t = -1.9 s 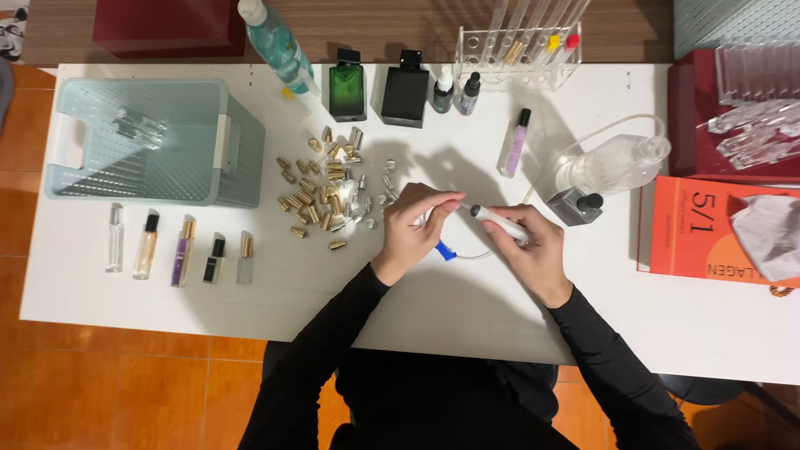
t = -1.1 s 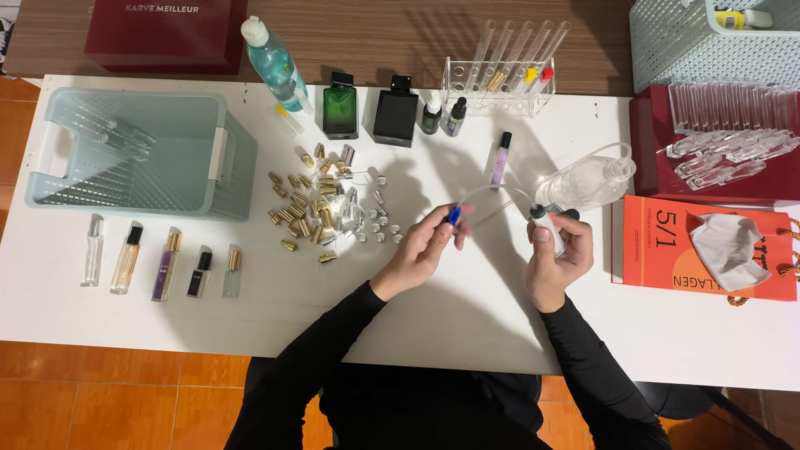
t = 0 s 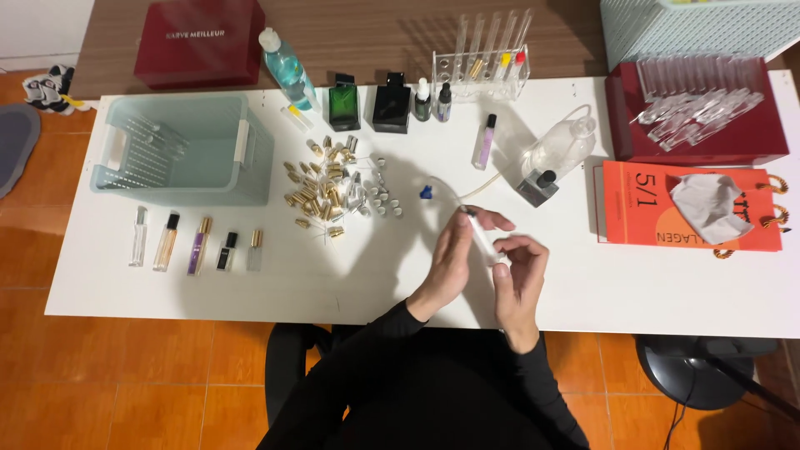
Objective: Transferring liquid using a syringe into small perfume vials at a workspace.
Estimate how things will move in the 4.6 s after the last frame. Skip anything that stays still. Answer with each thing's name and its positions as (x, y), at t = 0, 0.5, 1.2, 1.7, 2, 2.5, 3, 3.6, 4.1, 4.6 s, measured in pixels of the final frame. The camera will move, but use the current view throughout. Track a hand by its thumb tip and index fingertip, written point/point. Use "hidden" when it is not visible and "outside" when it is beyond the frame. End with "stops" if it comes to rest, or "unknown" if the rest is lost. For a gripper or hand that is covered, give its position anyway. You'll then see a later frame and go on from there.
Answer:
clear plastic syringe with white plunger: (482, 239) (478, 233) (492, 218) (472, 208) (463, 196) (479, 184) (505, 171) (562, 136) (625, 107) (617, 100)
clear tubing with blue clamp: (426, 193) (426, 183) (440, 165) (429, 149) (423, 129) (419, 117) (430, 119) (451, 141) (477, 166) (469, 176)
left hand: (465, 215)/(492, 226) (460, 202)/(486, 220) (460, 168)/(484, 187) (436, 152)/(460, 171) (424, 130)/(451, 150) (437, 110)/(469, 131) (455, 109)/(495, 119) (485, 128)/(519, 160) (499, 128)/(506, 97) (495, 138)/(503, 139)
right hand: (499, 261)/(513, 241) (486, 262)/(484, 265) (505, 253)/(507, 252) (493, 257)/(495, 256) (483, 247)/(488, 246) (502, 239)/(504, 246) (549, 236)/(539, 234) (578, 157)/(557, 138) (639, 104)/(621, 113) (671, 82)/(628, 101)

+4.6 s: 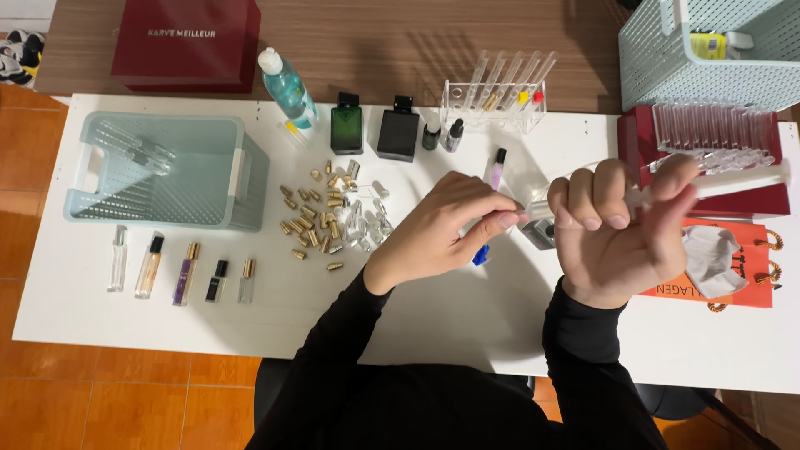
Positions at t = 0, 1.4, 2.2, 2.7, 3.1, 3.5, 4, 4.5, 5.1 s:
clear plastic syringe with white plunger: (644, 196) (635, 206) (635, 211) (694, 231) (581, 236) (507, 258) (492, 255) (493, 257) (494, 248)
clear tubing with blue clamp: (481, 255) (473, 237) (482, 240) (489, 280) (485, 242) (484, 234) (468, 232) (468, 236) (472, 245)
left hand: (512, 221)/(519, 218) (520, 225)/(518, 231) (523, 229)/(517, 246) (527, 244)/(518, 267) (504, 203)/(510, 224) (408, 169)/(431, 175) (459, 222)/(467, 217) (457, 227)/(467, 221) (471, 246)/(479, 240)
right hand: (703, 189)/(656, 202) (764, 209)/(645, 233) (767, 213)/(645, 231) outside/(723, 258) (585, 275)/(552, 210) (476, 256)/(478, 242) (469, 257)/(474, 228) (471, 251)/(472, 236) (474, 251)/(475, 247)

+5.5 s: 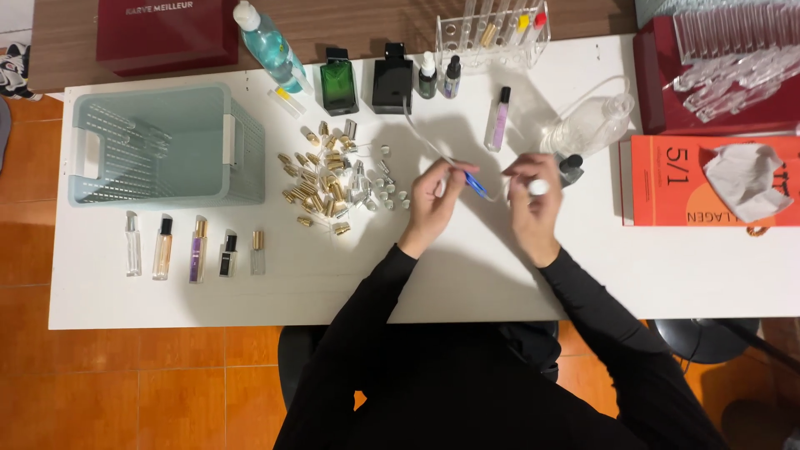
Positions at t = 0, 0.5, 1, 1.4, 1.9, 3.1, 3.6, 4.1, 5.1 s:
clear plastic syringe with white plunger: (530, 186) (612, 151) (760, 88) (734, 54) (735, 47) outside outside outside (548, 164)
clear tubing with blue clamp: (475, 185) (451, 178) (449, 179) (458, 177) (460, 178) (463, 176) (487, 191) (464, 193) (464, 193)
small clear glass vial: hidden hidden hidden hidden hidden hidden outside outside (468, 176)
left hand: (467, 177)/(476, 174) (441, 159)/(458, 160) (441, 159)/(457, 161) (448, 157)/(461, 165) (450, 156)/(463, 166) (456, 155)/(450, 136) (488, 181)/(485, 169) (486, 184)/(487, 162) (478, 190)/(473, 155)

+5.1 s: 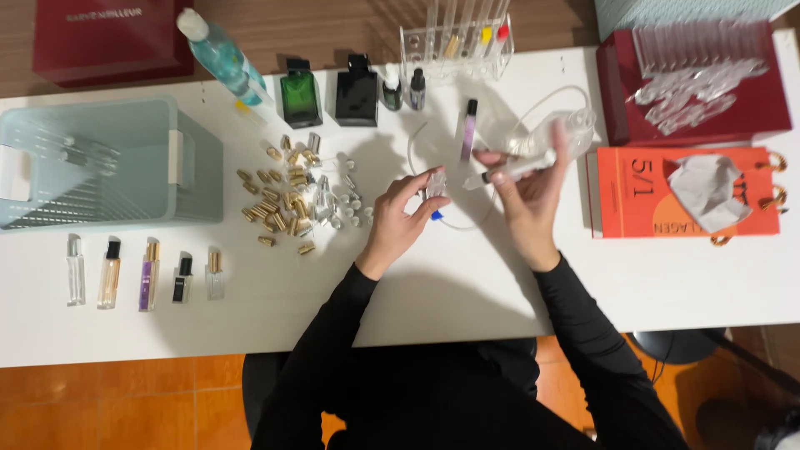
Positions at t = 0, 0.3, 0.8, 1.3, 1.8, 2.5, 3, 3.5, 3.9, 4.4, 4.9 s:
clear plastic syringe with white plunger: (512, 170) (514, 160) (507, 159) (500, 166) (492, 176) (509, 164) (511, 164) (492, 166) (469, 171) (465, 172) (461, 178)
small clear glass vial: (435, 186) (446, 194) (449, 196) (451, 198) (452, 201) (409, 190) (405, 191) hidden hidden hidden hidden
left hand: (446, 200)/(438, 166) (454, 205)/(451, 181) (458, 208)/(456, 183) (461, 212)/(458, 186) (461, 215)/(455, 190) (422, 199)/(413, 183) (431, 159)/(411, 132) (426, 154)/(435, 140) (413, 172)/(422, 156) stops
right hand: (494, 174)/(539, 127) (512, 158)/(560, 122) (506, 158)/(547, 123) (505, 162)/(530, 131) (509, 161)/(512, 145) (534, 153)/(540, 127) (535, 151)/(541, 126) (508, 163)/(518, 142) (483, 170)/(502, 158) (464, 184)/(478, 165) (455, 185)/(456, 166)

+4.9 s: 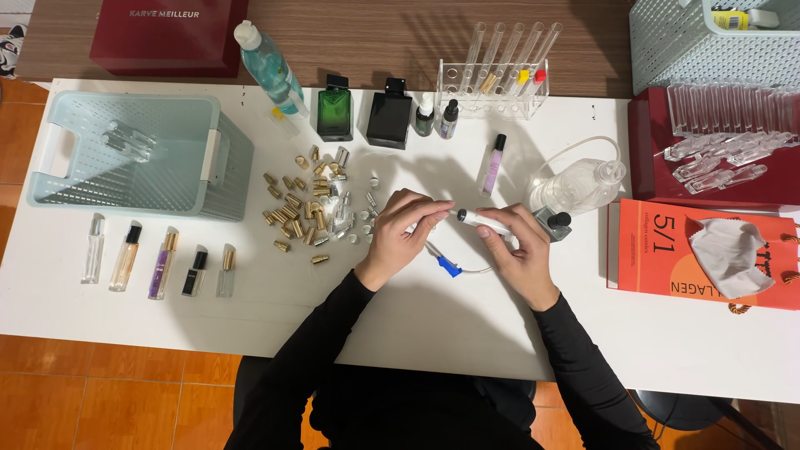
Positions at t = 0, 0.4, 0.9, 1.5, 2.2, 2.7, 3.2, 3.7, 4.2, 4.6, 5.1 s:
clear plastic syringe with white plunger: (485, 224) (485, 223) (486, 224) (483, 226) (484, 227) (481, 234) (497, 234) (558, 235) (558, 238) (568, 236) (516, 297)
clear tubing with blue clamp: (449, 266) (450, 267) (450, 266) (451, 267) (448, 263) (449, 262) (440, 253) (451, 232) (449, 232) (463, 240) (432, 254)
left hand: (443, 213)/(448, 200) (441, 213)/(449, 200) (444, 214)/(450, 201) (445, 215)/(451, 203) (441, 215)/(448, 205) (426, 215)/(446, 214) (444, 218)/(446, 206) (445, 219)/(463, 223) (450, 233)/(455, 233) (463, 249)/(470, 217) (480, 313)/(490, 272)
right hand: (478, 230)/(482, 211) (478, 229)/(482, 211) (478, 228)/(482, 211) (477, 231)/(480, 213) (479, 232)/(481, 215) (472, 241)/(474, 224) (487, 236)/(491, 223) (560, 236)/(557, 222) (564, 244)/(561, 227) (576, 246)/(574, 226) (522, 298)/(547, 284)

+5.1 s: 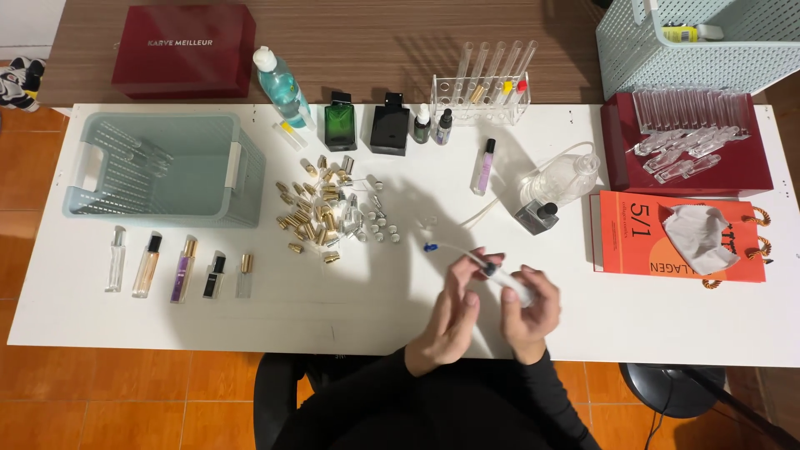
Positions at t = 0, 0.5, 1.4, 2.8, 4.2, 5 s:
clear plastic syringe with white plunger: (506, 281) (454, 256) (443, 257) (453, 259) (507, 173) (509, 155)
clear tubing with blue clamp: (430, 247) (401, 222) (406, 208) (408, 203) (462, 260) (450, 251)
left hand: (476, 292)/(482, 258) (432, 246)/(459, 248) (416, 216)/(438, 232) (416, 210)/(440, 227) (453, 205)/(463, 209) (447, 203)/(458, 202)
right hand: (512, 286)/(532, 271) (475, 278)/(474, 281) (460, 289)/(463, 293) (476, 304)/(483, 310) (506, 175)/(494, 164) (582, 126)/(518, 175)

